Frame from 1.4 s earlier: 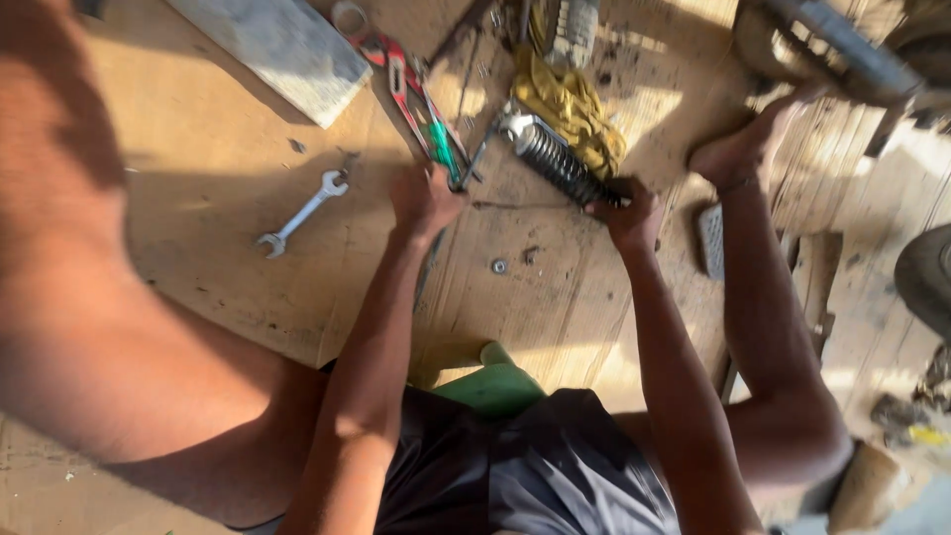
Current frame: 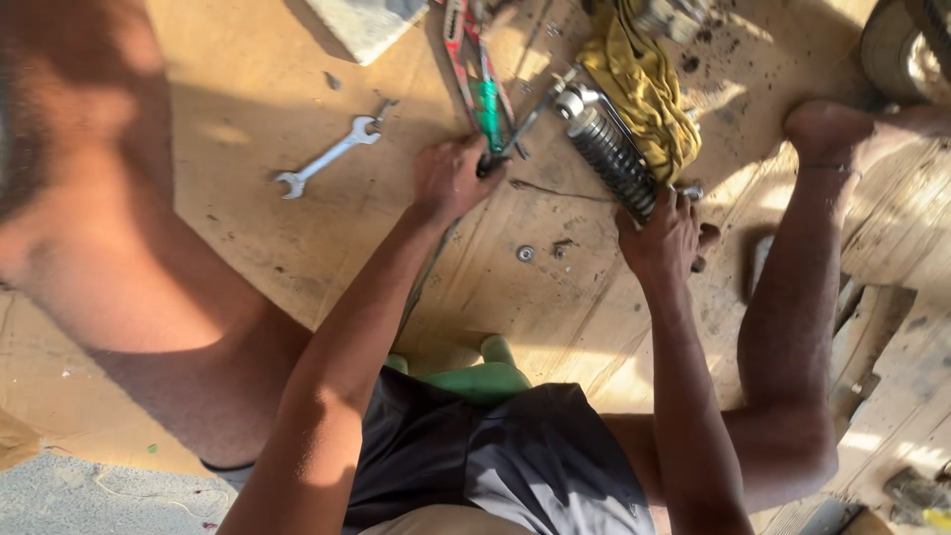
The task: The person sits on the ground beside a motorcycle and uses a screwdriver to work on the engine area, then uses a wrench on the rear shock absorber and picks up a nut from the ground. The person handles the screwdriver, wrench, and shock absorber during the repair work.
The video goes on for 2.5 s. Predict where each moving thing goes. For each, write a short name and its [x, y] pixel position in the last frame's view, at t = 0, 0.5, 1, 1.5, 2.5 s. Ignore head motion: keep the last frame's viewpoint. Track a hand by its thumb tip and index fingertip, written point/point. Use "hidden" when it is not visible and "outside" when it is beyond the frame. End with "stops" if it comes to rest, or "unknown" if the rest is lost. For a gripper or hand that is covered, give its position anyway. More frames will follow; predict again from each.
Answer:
silver open-end wrench: [327, 158] [327, 158] [327, 158] [334, 155] [351, 170]
left hand: [507, 159]/[480, 154] [408, 191]/[397, 174] [344, 140]/[325, 113] [344, 171]/[321, 137] [424, 82]/[400, 64]
right hand: [621, 209]/[659, 189] [513, 302]/[529, 264] [507, 271]/[521, 238] [506, 267]/[523, 228] [505, 263]/[520, 226]

